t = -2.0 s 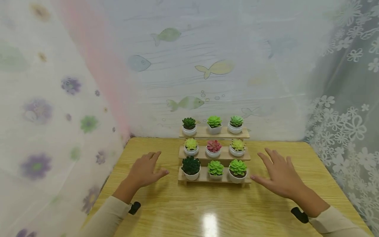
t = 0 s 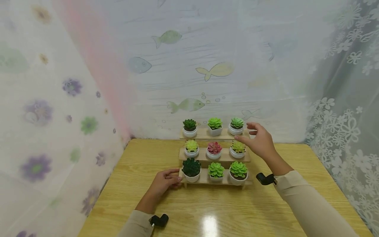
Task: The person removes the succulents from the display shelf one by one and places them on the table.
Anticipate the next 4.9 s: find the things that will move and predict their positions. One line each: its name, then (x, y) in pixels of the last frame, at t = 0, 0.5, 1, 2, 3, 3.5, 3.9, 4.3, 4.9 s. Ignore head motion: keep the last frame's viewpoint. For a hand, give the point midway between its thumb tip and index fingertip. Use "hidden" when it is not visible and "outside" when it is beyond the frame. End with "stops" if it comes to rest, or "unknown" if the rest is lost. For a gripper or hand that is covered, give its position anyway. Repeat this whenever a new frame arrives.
pale mint succulent in round white pot: (236, 126) (236, 126) (236, 126) (237, 127) (230, 137) (226, 146) (221, 154) (217, 161) (212, 173)
right hand: (240, 129) (236, 128) (234, 128) (235, 129) (228, 140) (225, 149) (220, 157) (216, 164) (210, 176)

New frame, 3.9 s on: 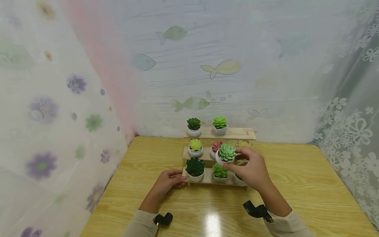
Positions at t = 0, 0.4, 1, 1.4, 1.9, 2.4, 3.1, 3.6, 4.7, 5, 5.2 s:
pale mint succulent in round white pot: (226, 155) (222, 162) (216, 174) (209, 184) (205, 191) (201, 195) (192, 200) (190, 201) stops
right hand: (225, 157) (220, 165) (214, 176) (208, 187) (204, 194) (201, 197) (191, 202) (189, 203) stops

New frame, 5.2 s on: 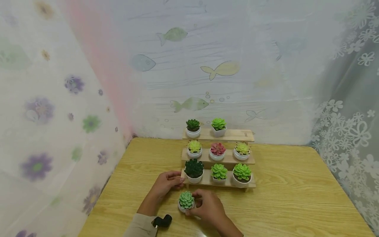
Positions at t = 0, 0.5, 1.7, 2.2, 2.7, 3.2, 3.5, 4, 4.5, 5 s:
right hand: (186, 205) (186, 203) (195, 184) (204, 166) (211, 148) (218, 134) (220, 130) (219, 127) stops

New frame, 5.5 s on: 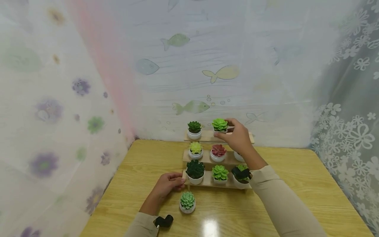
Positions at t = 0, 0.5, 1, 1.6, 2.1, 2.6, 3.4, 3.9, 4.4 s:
bright green succulent in square white pot: (220, 127) (222, 133) (220, 150) (217, 164) (214, 173) (211, 180) (212, 191) (212, 200) (210, 204)
right hand: (217, 126) (219, 134) (216, 150) (214, 164) (211, 173) (208, 180) (209, 192) (209, 200) (208, 204)

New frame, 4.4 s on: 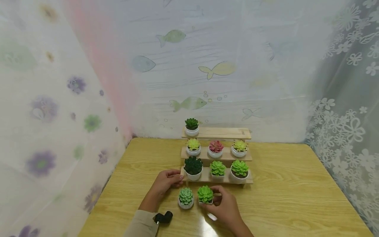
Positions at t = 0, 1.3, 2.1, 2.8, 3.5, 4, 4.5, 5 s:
right hand: (204, 197) (198, 197) (200, 199) (200, 201) (206, 197) (207, 188) (210, 168) (203, 152)

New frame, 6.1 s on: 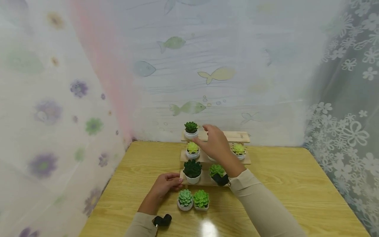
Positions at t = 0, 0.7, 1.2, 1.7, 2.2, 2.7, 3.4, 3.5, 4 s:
small dark green succulent in round white pot: (191, 130) (191, 130) (192, 136) (192, 137) (194, 135) (200, 138) (208, 145) (209, 148) (215, 163)
left hand: (180, 177) (184, 186) (183, 186) (183, 186) (183, 187) (183, 187) (181, 179) stops
right hand: (196, 133) (196, 135) (193, 139) (191, 142) (194, 144) (200, 140) (207, 148) (209, 151) (213, 166)

